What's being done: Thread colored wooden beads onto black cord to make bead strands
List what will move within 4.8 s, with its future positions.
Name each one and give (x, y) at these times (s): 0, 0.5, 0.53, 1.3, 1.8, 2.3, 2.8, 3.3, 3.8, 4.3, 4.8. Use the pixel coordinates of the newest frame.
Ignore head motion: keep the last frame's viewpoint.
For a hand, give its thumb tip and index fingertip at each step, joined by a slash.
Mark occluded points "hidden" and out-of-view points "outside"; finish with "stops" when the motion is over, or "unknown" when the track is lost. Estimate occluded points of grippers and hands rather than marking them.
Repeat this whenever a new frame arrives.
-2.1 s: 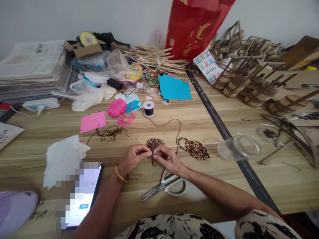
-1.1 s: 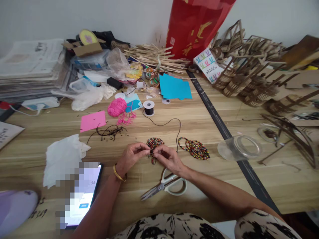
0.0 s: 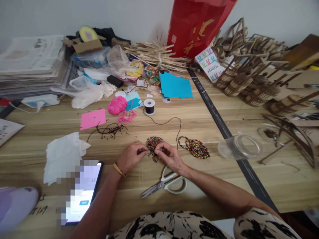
left hand: (147, 152)/(149, 153) (149, 152)/(149, 150) (149, 152)/(149, 150) (150, 153)/(150, 151) (151, 153)/(152, 151) stops
right hand: (156, 151)/(156, 152) (154, 152)/(156, 154) (154, 152)/(156, 154) (154, 153)/(155, 154) (154, 153)/(155, 154) (154, 153)/(155, 155) (154, 154)/(155, 155) (154, 154)/(155, 156) (153, 155)/(154, 157) stops

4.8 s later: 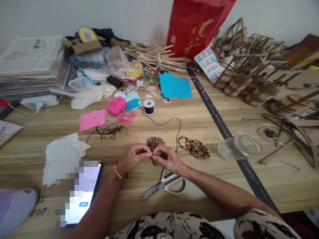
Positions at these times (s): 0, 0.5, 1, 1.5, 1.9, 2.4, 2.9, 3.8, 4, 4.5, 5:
left hand: (152, 155)/(151, 156) (151, 153)/(150, 153) (151, 154)/(150, 153) (149, 155)/(150, 156) (149, 156)/(150, 157) (149, 154)/(150, 154) (148, 152)/(149, 154) (150, 152)/(150, 150) stops

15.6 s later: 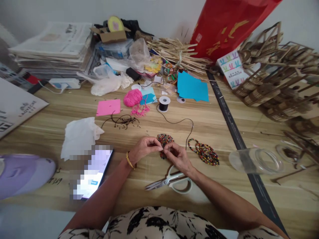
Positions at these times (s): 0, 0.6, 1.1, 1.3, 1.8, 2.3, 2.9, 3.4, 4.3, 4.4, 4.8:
black cord strand with colored beads: (163, 155) (162, 155) (167, 152) (168, 153) (170, 152) (172, 152) (173, 158) (174, 156) (175, 158) (174, 158) (172, 157)
left hand: (163, 149)/(162, 149) (164, 151)/(162, 151) (167, 157)/(168, 152) (167, 156)/(167, 156) (166, 157)/(167, 157) (166, 158)/(167, 158) (165, 153)/(166, 155) (165, 152)/(166, 155) (166, 154)/(166, 156) (166, 154)/(167, 156) (171, 154)/(172, 151)
right hand: (164, 151)/(165, 153) (163, 154)/(163, 153) (169, 149)/(168, 149) (169, 150)/(168, 149) (173, 149)/(172, 149) (179, 147)/(179, 148) (184, 149)/(182, 149) (189, 147)/(187, 148) (186, 151)/(184, 153) (185, 151)/(184, 153) (182, 153)/(176, 153)

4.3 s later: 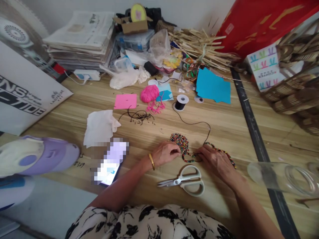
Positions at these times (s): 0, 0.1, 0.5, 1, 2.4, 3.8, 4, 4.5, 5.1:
black cord strand with colored beads: (188, 160) (188, 160) (187, 159) (184, 155) (176, 153) (173, 158) (174, 157) (177, 160) (183, 158)
left hand: (180, 155)/(180, 157) (181, 154)/(181, 157) (187, 156)/(188, 153) (186, 153)/(186, 154) (183, 146)/(181, 148) (185, 152)/(180, 153) (186, 153)/(180, 154) (189, 155)/(182, 154) (186, 162)/(184, 163)
right hand: (201, 154)/(199, 156) (200, 154)/(198, 156) (199, 157)/(192, 155) (189, 152)/(184, 154) (185, 147)/(185, 145) (192, 172)/(188, 165) (190, 155)/(187, 148) (190, 155)/(185, 152) (188, 155)/(186, 154)

